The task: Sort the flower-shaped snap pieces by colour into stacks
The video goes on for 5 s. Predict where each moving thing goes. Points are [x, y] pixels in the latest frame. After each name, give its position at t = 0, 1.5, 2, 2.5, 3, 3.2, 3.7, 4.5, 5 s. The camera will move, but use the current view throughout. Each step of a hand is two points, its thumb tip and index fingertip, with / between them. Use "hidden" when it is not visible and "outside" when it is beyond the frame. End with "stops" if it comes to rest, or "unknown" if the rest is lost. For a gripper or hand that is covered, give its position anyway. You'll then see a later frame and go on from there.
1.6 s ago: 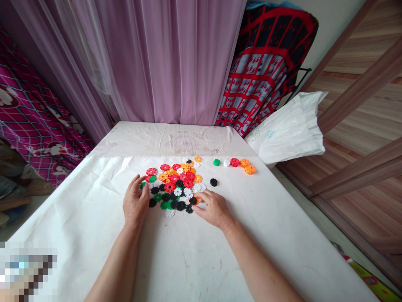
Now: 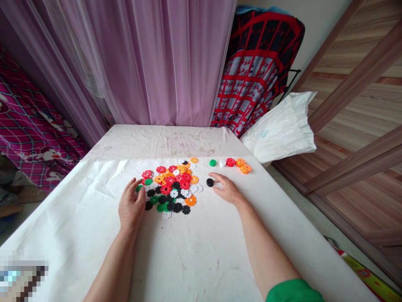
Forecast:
black flower snap piece: [186, 210] [187, 209] [191, 207] [212, 182] [210, 183] [210, 183] [210, 183] hidden hidden
black flower snap piece: [178, 207] [178, 207] [178, 207] [178, 207] [178, 207] [178, 207] [178, 207] [213, 180] [211, 181]
right hand: [215, 188]/[207, 175] [188, 213]/[186, 208] [195, 203]/[194, 203] [214, 179]/[216, 181] [217, 180]/[217, 181] [207, 189]/[205, 191] [176, 210]/[177, 207] [217, 180]/[217, 184] [217, 182]/[217, 182]

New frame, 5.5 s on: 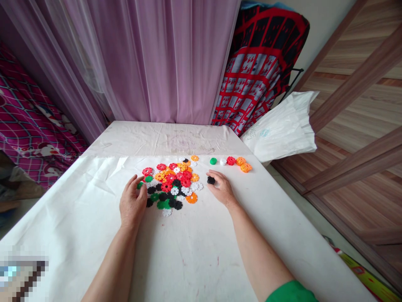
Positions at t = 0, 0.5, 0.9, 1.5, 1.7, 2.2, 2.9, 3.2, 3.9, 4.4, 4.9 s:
black flower snap piece: [178, 205] [178, 205] [178, 205] [178, 205] [178, 205] [178, 205] [178, 206] [189, 194] [211, 179] stops
right hand: [210, 184]/[206, 175] [211, 185]/[207, 178] [211, 185]/[210, 177] [209, 181]/[213, 179] [209, 182]/[213, 179] [210, 181]/[212, 176] [177, 210]/[177, 205] [190, 197]/[190, 192] [212, 182]/[212, 177] [203, 184]/[199, 183] [172, 207]/[171, 201]

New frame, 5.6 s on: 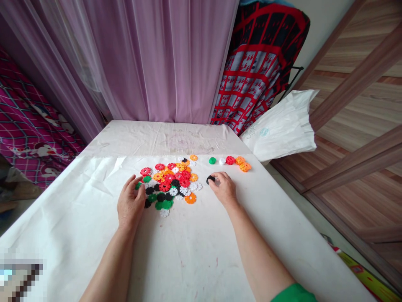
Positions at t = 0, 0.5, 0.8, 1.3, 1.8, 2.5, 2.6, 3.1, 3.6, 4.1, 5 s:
orange flower snap piece: [190, 198] [190, 198] [191, 197] [211, 199] [214, 198] [220, 195] stops
pile of mixed-colour snap pieces: [171, 185] [171, 185] [171, 185] [171, 185] [171, 185] [171, 185] [171, 185] [168, 186] [165, 194] [167, 197] [172, 199]
left hand: [142, 184]/[143, 178] [143, 185]/[143, 178] [142, 185]/[144, 178] [142, 184]/[144, 179] [143, 184]/[145, 179] [149, 188]/[151, 181] [148, 188]/[151, 181] [147, 185]/[149, 180] [161, 176]/[157, 168] [168, 217]/[164, 195] [174, 236]/[179, 218]
right hand: [211, 180]/[210, 177] [211, 180]/[208, 181] [190, 200]/[194, 196] [210, 203]/[210, 199] [215, 202]/[213, 197] [182, 207]/[181, 211] [181, 202]/[178, 205] [180, 160]/[182, 157] [166, 177]/[165, 170] [195, 198]/[186, 190] [192, 212]/[188, 205]

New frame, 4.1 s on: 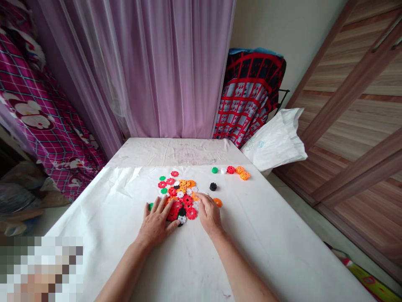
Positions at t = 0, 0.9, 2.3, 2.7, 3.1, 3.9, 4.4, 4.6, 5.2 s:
red flower snap piece: [192, 213] hidden [211, 207] [214, 203] [214, 203] [214, 203] [214, 203] [214, 203] hidden
red flower snap piece: hidden hidden hidden hidden [182, 211] [200, 215] [206, 211] [206, 212] [215, 200]
left hand: [177, 218]/[174, 199] [183, 234]/[187, 219] [181, 236]/[179, 215] [177, 231]/[173, 211] [178, 232]/[174, 213] stops
right hand: [200, 200]/[192, 194] [198, 213]/[195, 207] [211, 209]/[210, 206] [202, 212]/[198, 209] [180, 215]/[176, 208] [199, 218]/[194, 210] [205, 216]/[203, 208] [205, 216]/[204, 205] [214, 204]/[218, 192]

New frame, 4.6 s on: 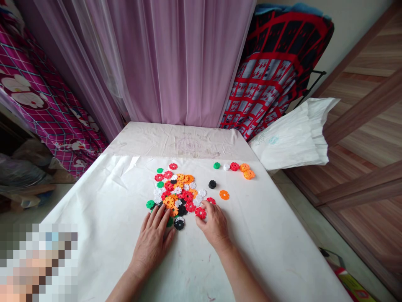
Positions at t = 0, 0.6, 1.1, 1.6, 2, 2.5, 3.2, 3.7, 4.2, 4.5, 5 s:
red flower snap piece: [200, 213] [212, 201] stops
orange flower snap piece: hidden hidden [172, 201] [171, 202] [187, 197] [227, 193] [225, 194] [224, 194] [224, 194] hidden hidden
orange flower snap piece: hidden hidden hidden hidden hidden [193, 192] [193, 192] [193, 193] [231, 189] [227, 192] [225, 194]
left hand: [172, 228]/[171, 209] [171, 228]/[171, 209] [172, 228]/[172, 209] [164, 224]/[160, 206] stops
right hand: [201, 214]/[200, 203] [211, 202]/[216, 190] [207, 202]/[206, 196] [170, 205]/[168, 197] [188, 199]/[185, 192] [226, 194]/[225, 189] [211, 196]/[209, 193] [192, 196]/[191, 187] [227, 190]/[227, 187] [228, 194]/[226, 190] [224, 196]/[222, 193]

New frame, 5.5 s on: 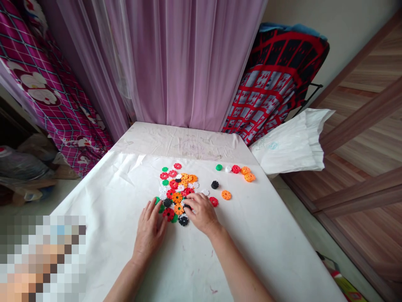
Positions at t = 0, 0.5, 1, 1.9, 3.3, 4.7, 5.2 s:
orange flower snap piece: [179, 209] [179, 209] [178, 204] [227, 193] [226, 194] hidden hidden
orange flower snap piece: [177, 197] [177, 197] [177, 197] [177, 197] [177, 197] [227, 193] [227, 194]
left hand: [164, 217]/[162, 201] [185, 219]/[174, 197] [165, 206]/[155, 191] [161, 206]/[153, 194] [158, 205]/[153, 195] stops
right hand: [188, 205]/[183, 203] [190, 202]/[184, 203] [184, 207]/[182, 206] [227, 193]/[227, 189] [199, 193]/[195, 192] [233, 196]/[227, 188] [229, 200]/[227, 188]

